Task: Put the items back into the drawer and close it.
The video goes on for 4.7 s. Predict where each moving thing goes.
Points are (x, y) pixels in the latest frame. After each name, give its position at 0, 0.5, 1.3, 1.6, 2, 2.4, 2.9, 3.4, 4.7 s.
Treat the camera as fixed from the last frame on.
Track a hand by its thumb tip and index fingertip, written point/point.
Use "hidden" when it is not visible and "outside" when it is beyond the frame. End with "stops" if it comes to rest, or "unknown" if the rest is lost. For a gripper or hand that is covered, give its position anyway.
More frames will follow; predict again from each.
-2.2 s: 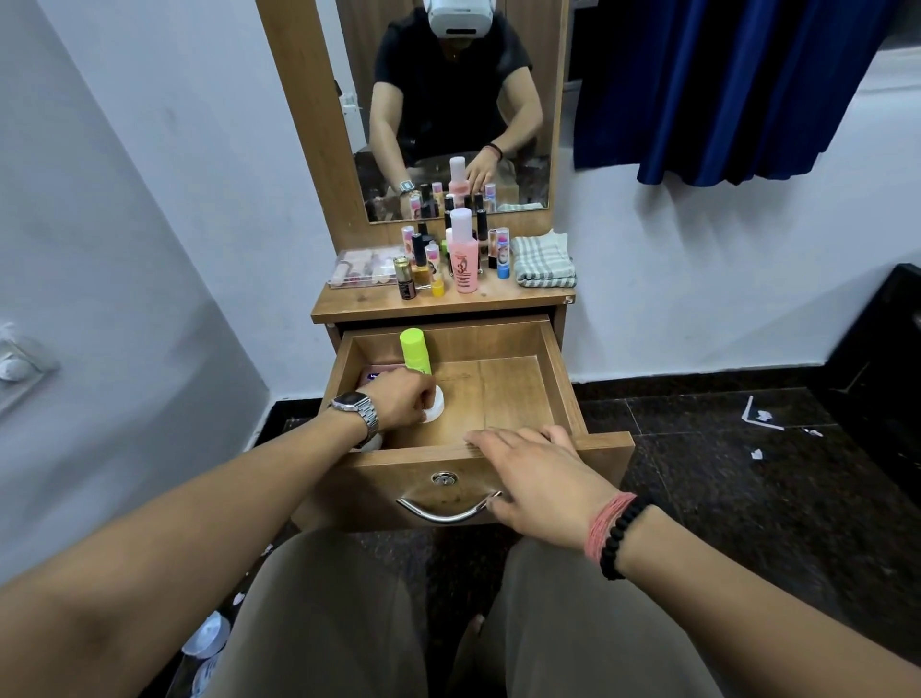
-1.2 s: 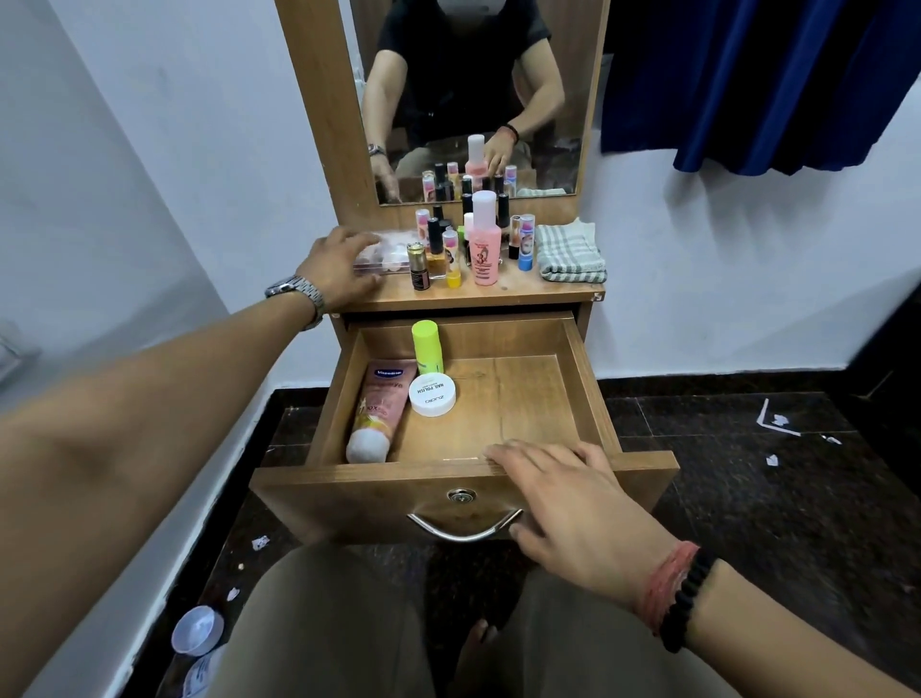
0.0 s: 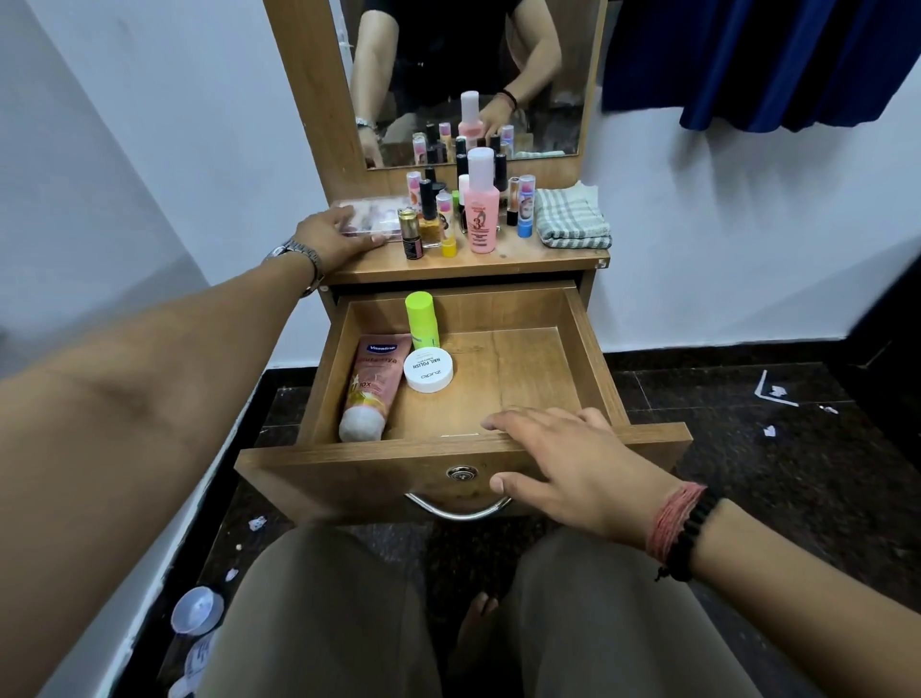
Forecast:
clear plastic case of false nails: (371, 219) (352, 222) (298, 259) (478, 351) (506, 349) (523, 348) (521, 352) stops
pink bottle with white cap: (482, 206) (482, 206) (482, 206) (482, 206) (482, 206) (482, 206) (482, 206) (482, 206) (501, 359)
left hand: (384, 231)/(350, 208) (337, 238)/(315, 224) (243, 270)/(238, 274) (425, 373)/(435, 353) (499, 360)/(486, 342) (496, 368)/(476, 358) (495, 377)/(490, 333) (500, 390)/(491, 395) (471, 383)/(453, 349)
right hand: (482, 468)/(473, 408) (482, 471)/(470, 413) (483, 440)/(478, 360) (498, 397)/(507, 325) (557, 358)/(537, 343) (519, 391)/(523, 340) (514, 413)/(514, 367) (501, 231)/(519, 167) (525, 338)/(535, 327)

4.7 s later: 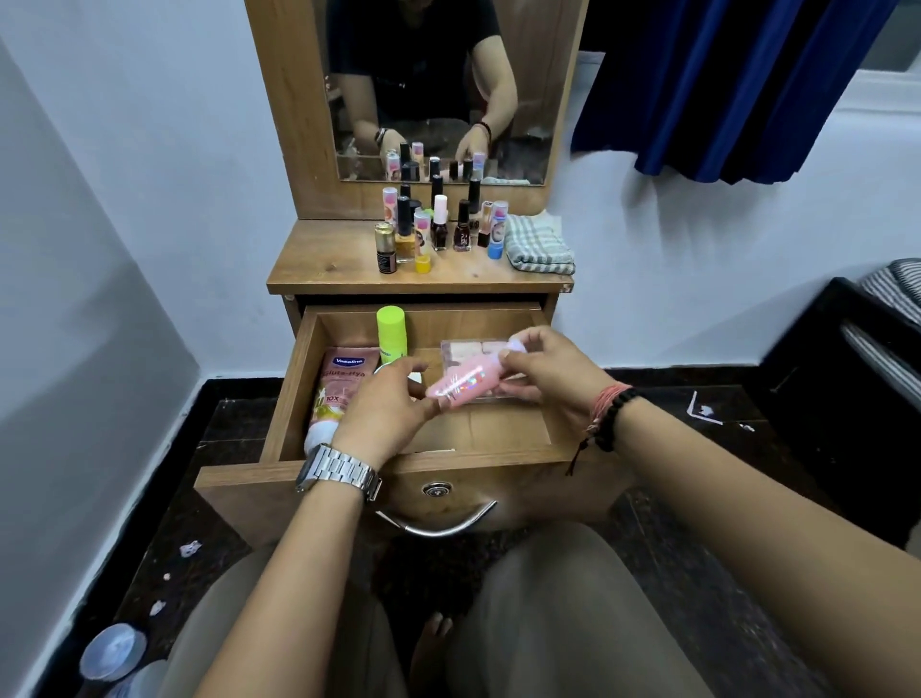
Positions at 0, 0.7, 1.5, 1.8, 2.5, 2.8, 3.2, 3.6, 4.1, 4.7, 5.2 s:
pink bottle with white cap: (473, 376) (471, 381) (456, 364) (451, 365) (418, 386) (419, 377) (422, 358) (422, 358) (422, 358) (411, 374) (418, 370)
round white jar: (409, 379) (409, 379) (409, 388) (412, 425) (398, 434) (393, 423) (445, 417) (502, 433) (456, 431) (380, 429) (380, 429)
left hand: (445, 399)/(427, 364) (437, 434)/(434, 410) (397, 416)/(414, 375) (404, 438)/(421, 391) (399, 447)/(400, 413) (395, 434)/(394, 392) (444, 436)/(442, 384) (490, 438)/(490, 396) (451, 433)/(479, 399) (396, 402)/(391, 376) (420, 369)/(402, 366)
right hand: (498, 355)/(509, 346) (491, 343)/(485, 333) (464, 316)/(456, 314) (459, 316)/(458, 316) (417, 414)/(416, 371) (427, 411)/(421, 360) (480, 376)/(467, 334) (543, 386)/(533, 354) (541, 389)/(530, 372) (542, 390)/(530, 375) (543, 391)/(529, 382)

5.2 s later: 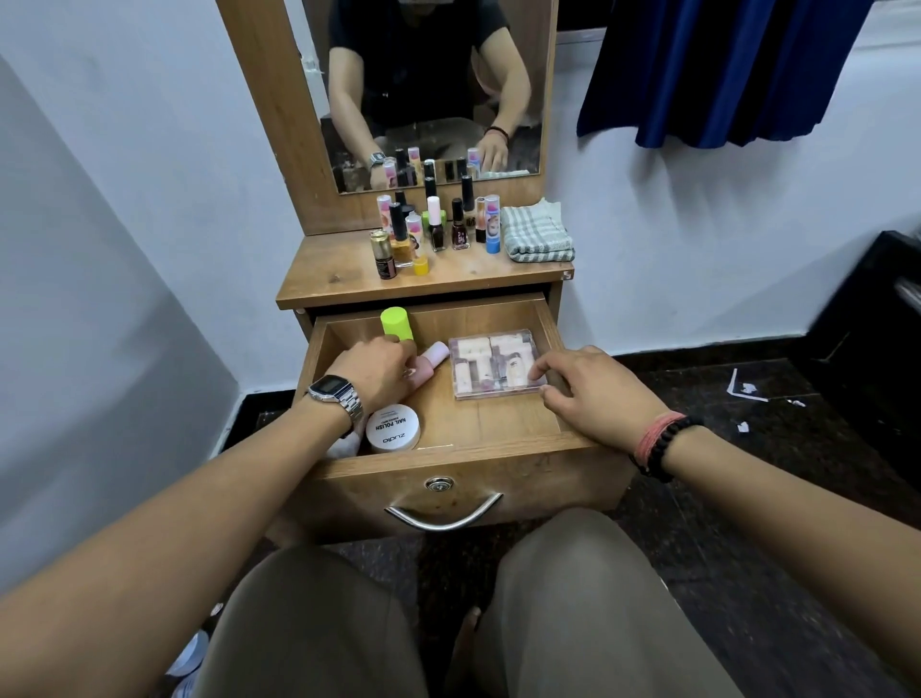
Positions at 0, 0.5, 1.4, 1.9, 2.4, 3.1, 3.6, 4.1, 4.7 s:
dark nail polish with gold cap: (383, 256) (385, 255) (442, 371) (442, 372) (437, 369) (428, 366) stops
lip balm with blue base: (492, 224) (492, 224) (492, 224) (492, 224) (492, 224) (492, 224) (478, 224) (418, 389) (404, 387)
left hand: (424, 367)/(409, 366) (386, 249)/(380, 221) (442, 367)/(441, 351) (432, 358)/(438, 342) (450, 368)/(457, 350) (505, 399)/(508, 386) (448, 372)/(449, 379) (347, 358)/(370, 353) (350, 358)/(373, 355)
right hand: (541, 379)/(528, 371) (543, 377)/(528, 369) (547, 377)/(531, 369) (545, 378)/(530, 371) (543, 380)/(528, 370) (501, 177)/(484, 148) (482, 214)/(475, 200) (425, 379)/(404, 348) (411, 375)/(388, 344)

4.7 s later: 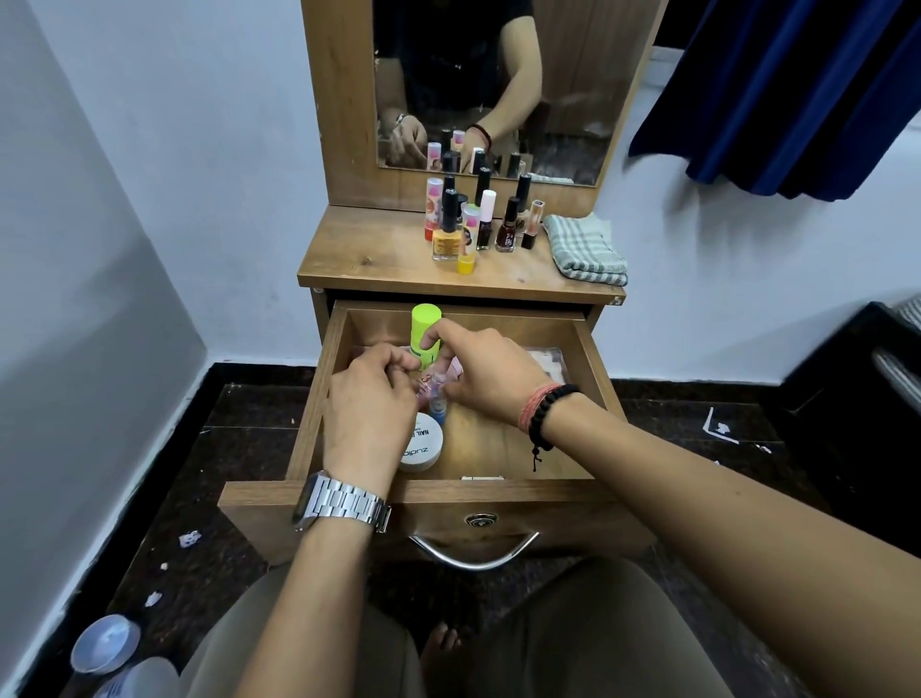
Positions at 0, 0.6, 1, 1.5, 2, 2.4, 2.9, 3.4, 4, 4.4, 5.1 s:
clear-capped lipstick with black base: (532, 224) (532, 224) (533, 226) (550, 279) (462, 381) (456, 389) stops
pale blue nail polish with black cap: (460, 210) (460, 210) (460, 210) (460, 210) (460, 210) (460, 210) (460, 210) (460, 210) (460, 210) (457, 200) (451, 124)
right hand: (445, 386)/(424, 348) (557, 197)/(538, 173) (557, 216)/(533, 199) (560, 278)/(553, 270) (465, 378)/(455, 363) (455, 384)/(445, 367) (505, 283)/(492, 273) (533, 214)/(507, 192) (461, 150)/(450, 142) (452, 164)/(439, 154) (481, 89)/(462, 86)

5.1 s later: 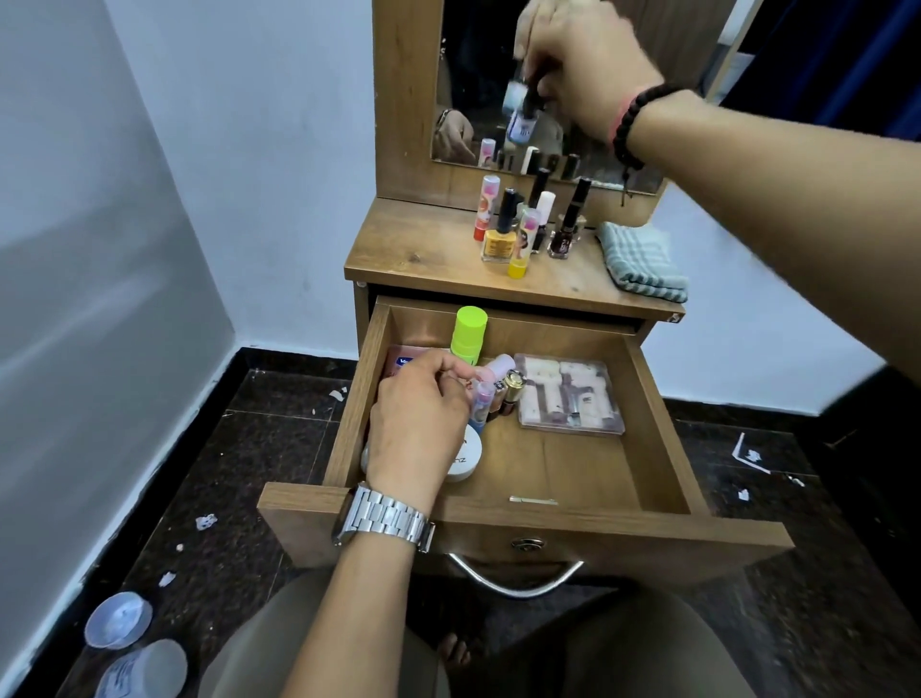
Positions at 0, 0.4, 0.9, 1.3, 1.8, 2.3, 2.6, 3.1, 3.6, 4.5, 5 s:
pale blue nail polish with black cap: (525, 118) (600, 327) (561, 424) (517, 416) stops
clear glass bottle with dark top: hidden hidden hidden hidden hidden hidden (526, 193) (573, 114) (515, 414) (505, 442) (505, 442)
left hand: (455, 372)/(486, 360) (447, 374)/(479, 389) (451, 372)/(478, 380) (452, 377)/(480, 390) (454, 381)/(483, 393) (450, 378)/(478, 383) (450, 376)/(479, 384) (452, 376)/(487, 379) (444, 381)/(472, 391) (449, 383)/(479, 395) (463, 383)/(492, 376)
right hand: (558, 83)/(537, 79) (634, 295)/(615, 288) (578, 399)/(573, 400) (531, 396)/(525, 394) (516, 333)/(533, 321) (527, 176)/(523, 172) (512, 198)/(513, 190) (580, 88)/(585, 70) (532, 408)/(512, 387) (537, 272)/(522, 258) (505, 200)/(500, 191)

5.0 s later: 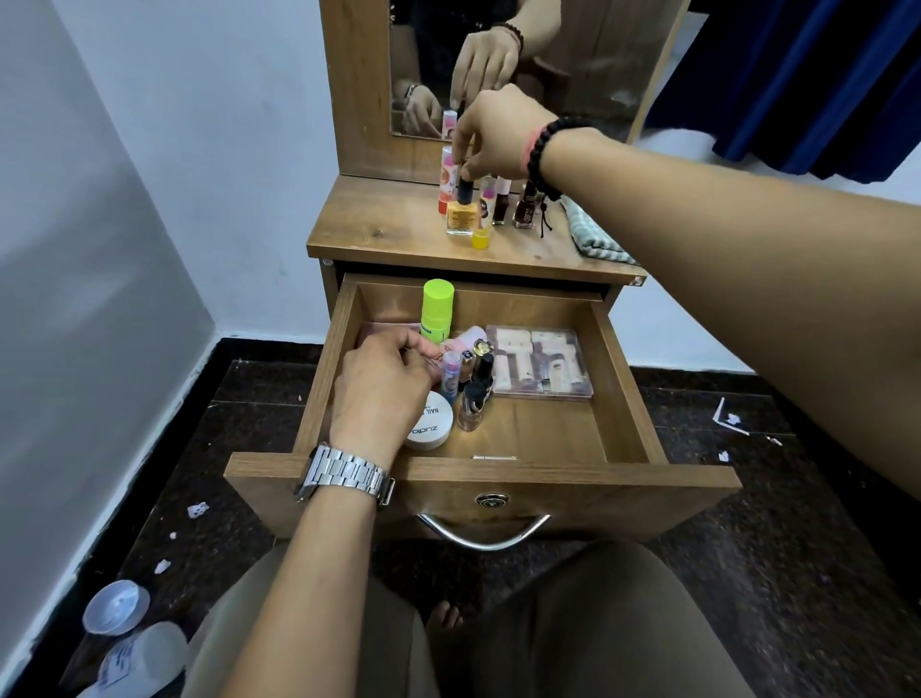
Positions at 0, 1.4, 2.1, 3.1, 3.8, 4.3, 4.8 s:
orange nail polish with black cap: (462, 210) (581, 407) stops
beige nail polish with black cap: (540, 189) (540, 189) (540, 189) (625, 186) (552, 408) (544, 407) (544, 403)
left hand: (421, 350)/(450, 342) (413, 350)/(437, 357) (414, 352)/(441, 365) (426, 360)/(452, 368) stops
right hand: (460, 171)/(455, 161) (572, 368)/(612, 375) (552, 241)/(576, 251) (644, 153)/(639, 151) (560, 381)/(559, 379) (549, 378)/(548, 372) (563, 209)/(555, 204)

